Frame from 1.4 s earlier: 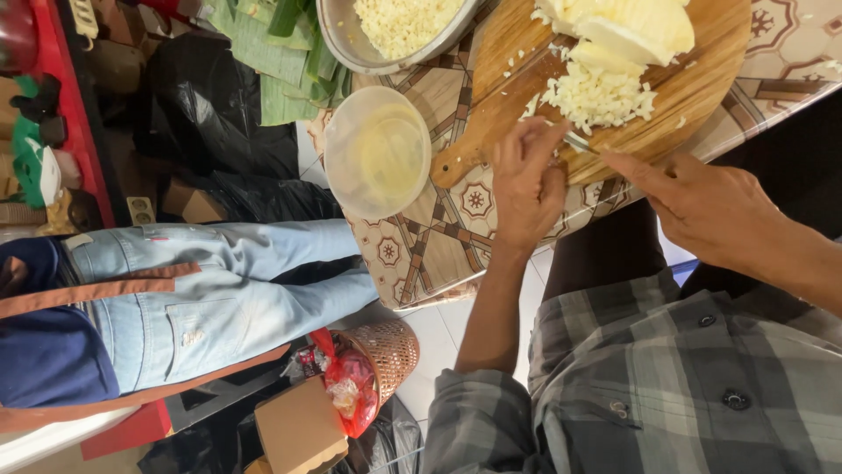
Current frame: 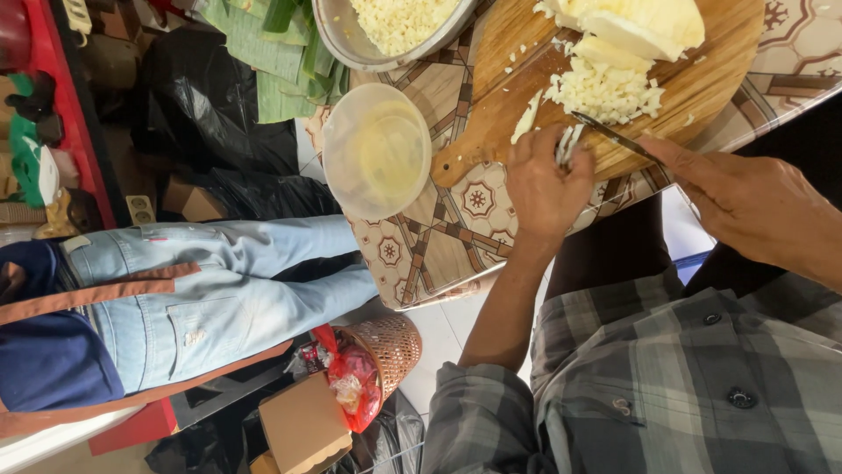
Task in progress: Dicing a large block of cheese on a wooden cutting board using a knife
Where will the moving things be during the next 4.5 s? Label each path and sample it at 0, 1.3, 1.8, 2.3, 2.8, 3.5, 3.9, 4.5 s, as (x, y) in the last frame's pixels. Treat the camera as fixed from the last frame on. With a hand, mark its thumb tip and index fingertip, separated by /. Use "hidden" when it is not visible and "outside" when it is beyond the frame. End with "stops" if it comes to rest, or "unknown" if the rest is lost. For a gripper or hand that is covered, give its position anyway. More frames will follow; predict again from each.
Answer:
kitchen knife: (629, 145) (609, 146) (609, 154) (608, 159) (603, 162) (617, 157) (603, 169) (657, 118)
thin cheese strip: (568, 145) (570, 141) (563, 148) (559, 150) (559, 153) (554, 157) (557, 159) hidden
left hand: (580, 147)/(563, 128) (562, 157)/(566, 141) (566, 164)/(556, 146) (560, 161)/(552, 147) (560, 163)/(555, 152) (553, 164)/(552, 151) (553, 163)/(554, 154) (582, 141)/(626, 91)
right hand: (686, 192)/(649, 133) (688, 204)/(634, 144) (679, 207)/(634, 151) (673, 207)/(630, 156) (679, 213)/(627, 164) (676, 203)/(635, 148) (675, 207)/(628, 154) (695, 163)/(664, 111)

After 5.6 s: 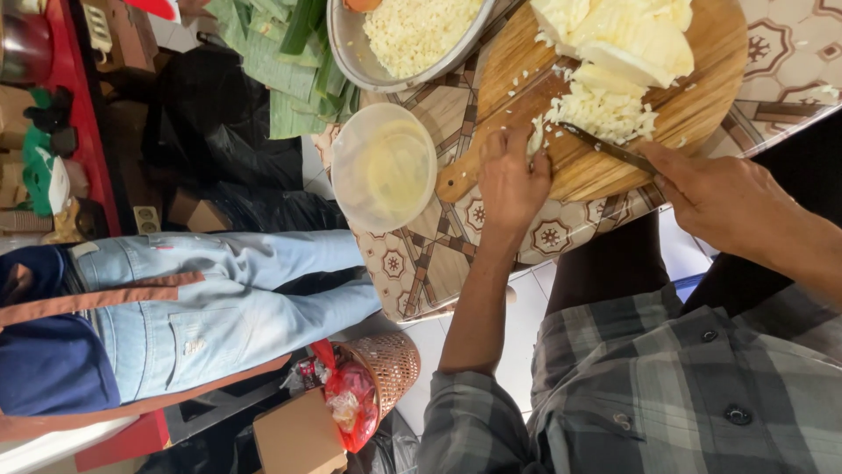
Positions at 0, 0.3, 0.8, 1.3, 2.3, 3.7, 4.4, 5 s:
kitchen knife: (621, 154) (615, 165) (608, 159) (603, 161) (594, 165) (602, 159) (623, 175) (618, 185)
thin cheese strip: (535, 136) (525, 130) (511, 137) (548, 152) (555, 155) (549, 156) (547, 159) (545, 162)
left hand: (533, 154)/(529, 123) (514, 145)/(520, 130) (509, 154)/(509, 133) (545, 171)/(549, 161) (553, 175)/(552, 159) (568, 158)/(546, 163) (538, 152)/(534, 132) (465, 134)/(444, 113)
right hand: (664, 185)/(641, 143) (658, 204)/(650, 179) (649, 195)/(632, 157) (640, 201)/(617, 148) (635, 209)/(607, 147) (651, 206)/(618, 150) (677, 222)/(644, 166) (664, 223)/(631, 168)

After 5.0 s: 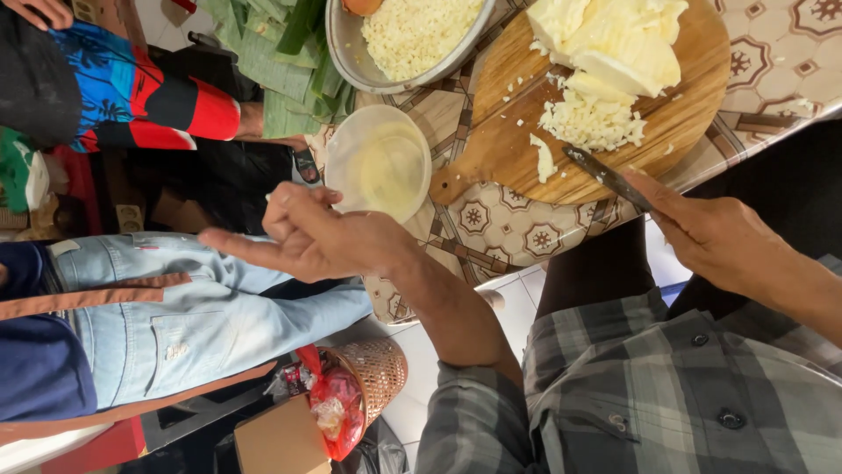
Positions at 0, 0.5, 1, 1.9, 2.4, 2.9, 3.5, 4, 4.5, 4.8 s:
kitchen knife: (616, 183) (610, 199) (622, 153) (620, 155) (615, 162) (609, 167) (600, 173) (597, 172) (594, 176) (600, 173)
thin cheese strip: (542, 158) (542, 158) (553, 139) (565, 156) (562, 162) (566, 157) (565, 163) (559, 167) stops
left hand: (467, 123)/(447, 101) (508, 143)/(506, 130) (552, 150)/(549, 146) (573, 158)/(568, 149) (568, 172)/(556, 151) (557, 176)/(560, 159) (558, 173)/(560, 158) (556, 175)/(557, 158) (555, 179)/(554, 164) (554, 177)/(550, 165)
right hand: (661, 221)/(628, 166) (668, 238)/(624, 187) (684, 192)/(636, 140) (689, 209)/(640, 147) (683, 218)/(637, 157) (680, 220)/(630, 163) (671, 225)/(623, 167) (669, 222)/(618, 168) (669, 221)/(613, 172) (660, 218)/(619, 164)

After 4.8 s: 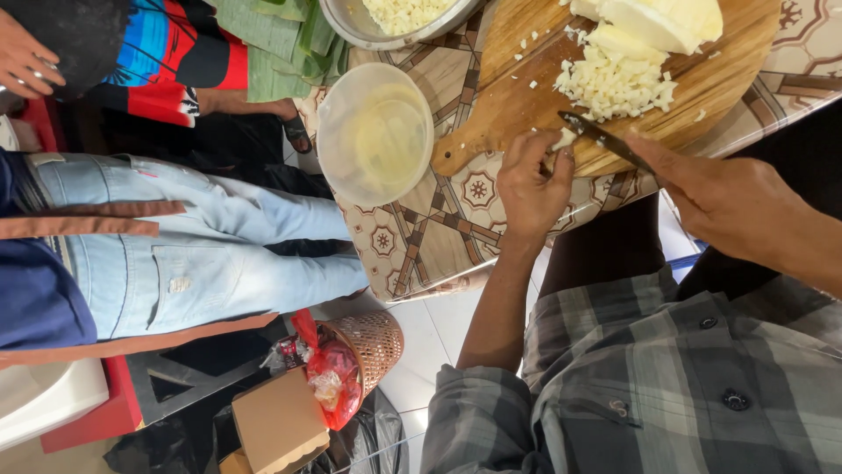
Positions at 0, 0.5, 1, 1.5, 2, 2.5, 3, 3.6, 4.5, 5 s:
kitchen knife: (613, 145) (607, 146) (602, 149) (606, 147) (617, 141) (638, 145) (634, 136) (609, 162) (602, 162) (615, 147)
left hand: (564, 148)/(561, 136) (562, 150)/(560, 138) (559, 149)/(561, 149) (557, 151)/(558, 144) (555, 143)/(556, 125) (556, 152)/(587, 123) (535, 139)/(536, 115) (535, 153)/(539, 134) (541, 135)/(539, 128) (535, 151)/(523, 125)
right hand: (675, 194)/(635, 135) (673, 198)/(630, 140) (676, 197)/(626, 144) (672, 196)/(630, 140) (667, 181)/(639, 123) (673, 186)/(637, 138) (684, 179)/(659, 129) (672, 218)/(637, 159) (662, 212)/(630, 153) (670, 196)/(642, 142)

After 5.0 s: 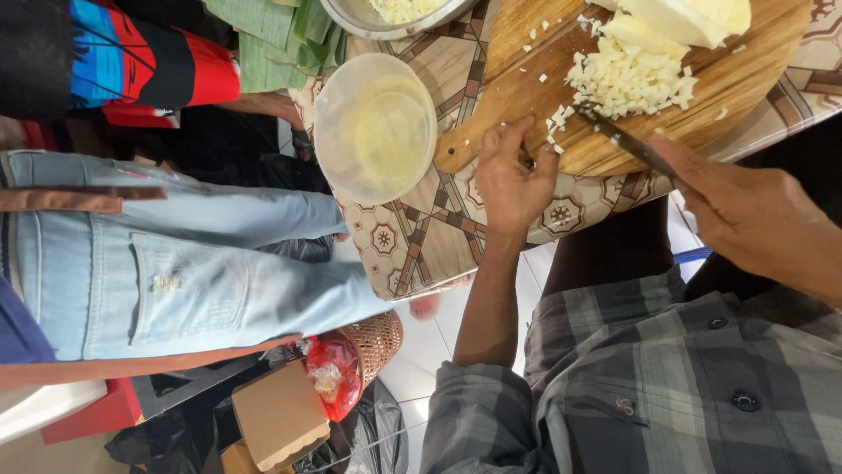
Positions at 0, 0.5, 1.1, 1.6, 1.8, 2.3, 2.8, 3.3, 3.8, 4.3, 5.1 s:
kitchen knife: (631, 145) (599, 177) (634, 118) (641, 102) (621, 141) (615, 146) (626, 138) (638, 124) (619, 117) (646, 94) (649, 126)
curved cheese slice: (646, 36) (646, 36) (646, 36) (646, 36) (646, 36) (649, 36) (643, 39) (566, 89) (553, 129) (561, 128) (574, 127)
left hand: (546, 148)/(534, 120) (536, 100)/(544, 81) (557, 95)/(574, 92) (542, 98)/(546, 82) (533, 80)/(538, 62) (626, 58)/(630, 16) (632, 52)/(628, 43) (550, 100)/(544, 88) (542, 133)/(545, 123) (615, 110)/(640, 69) (566, 62)/(581, 21)
right hand: (688, 198)/(661, 141) (656, 221)/(626, 174) (687, 162)/(665, 107) (693, 159)/(675, 100) (683, 182)/(661, 148) (663, 193)/(636, 140) (677, 191)/(645, 135) (687, 169)/(660, 124) (672, 160)/(644, 132) (686, 141)/(683, 93) (708, 182)/(693, 134)

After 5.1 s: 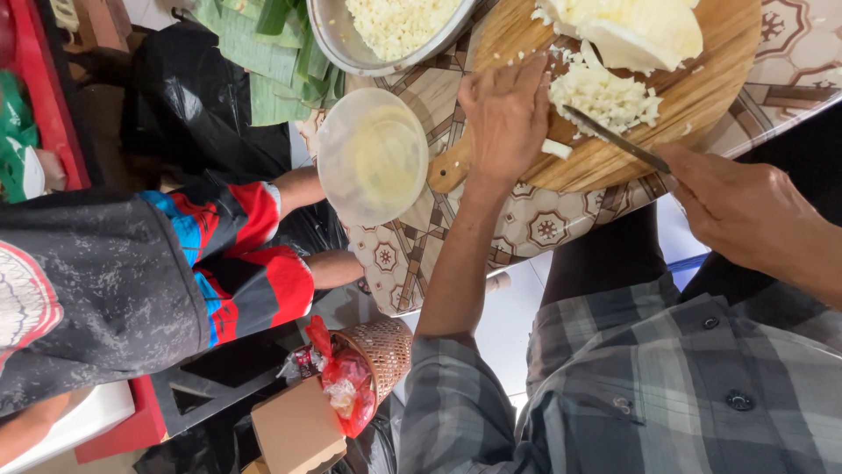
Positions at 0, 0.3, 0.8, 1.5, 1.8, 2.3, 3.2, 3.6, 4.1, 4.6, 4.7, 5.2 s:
kitchen knife: (621, 142) (623, 139) (591, 144) (575, 143) (572, 149) (568, 147) (562, 145) (590, 155) (577, 156) (582, 143) (593, 137) (581, 157)
left hand: (541, 87)/(549, 52) (519, 118)/(520, 99) (569, 156)/(547, 129) (555, 159)/(539, 143) (556, 159)/(534, 143) (556, 161)/(532, 142) (563, 161)/(532, 142) (569, 162)/(539, 135) (568, 169)/(530, 143) (563, 178)/(537, 156) (568, 176)/(544, 149) (582, 189)/(555, 162)
right hand: (680, 192)/(662, 149) (684, 195)/(672, 157) (636, 190)/(612, 127) (635, 190)/(596, 135) (634, 192)/(592, 140) (637, 189)/(587, 141) (637, 189)/(580, 138) (654, 198)/(603, 145) (661, 208)/(598, 152) (640, 190)/(596, 139) (643, 176)/(612, 125) (652, 197)/(597, 146)

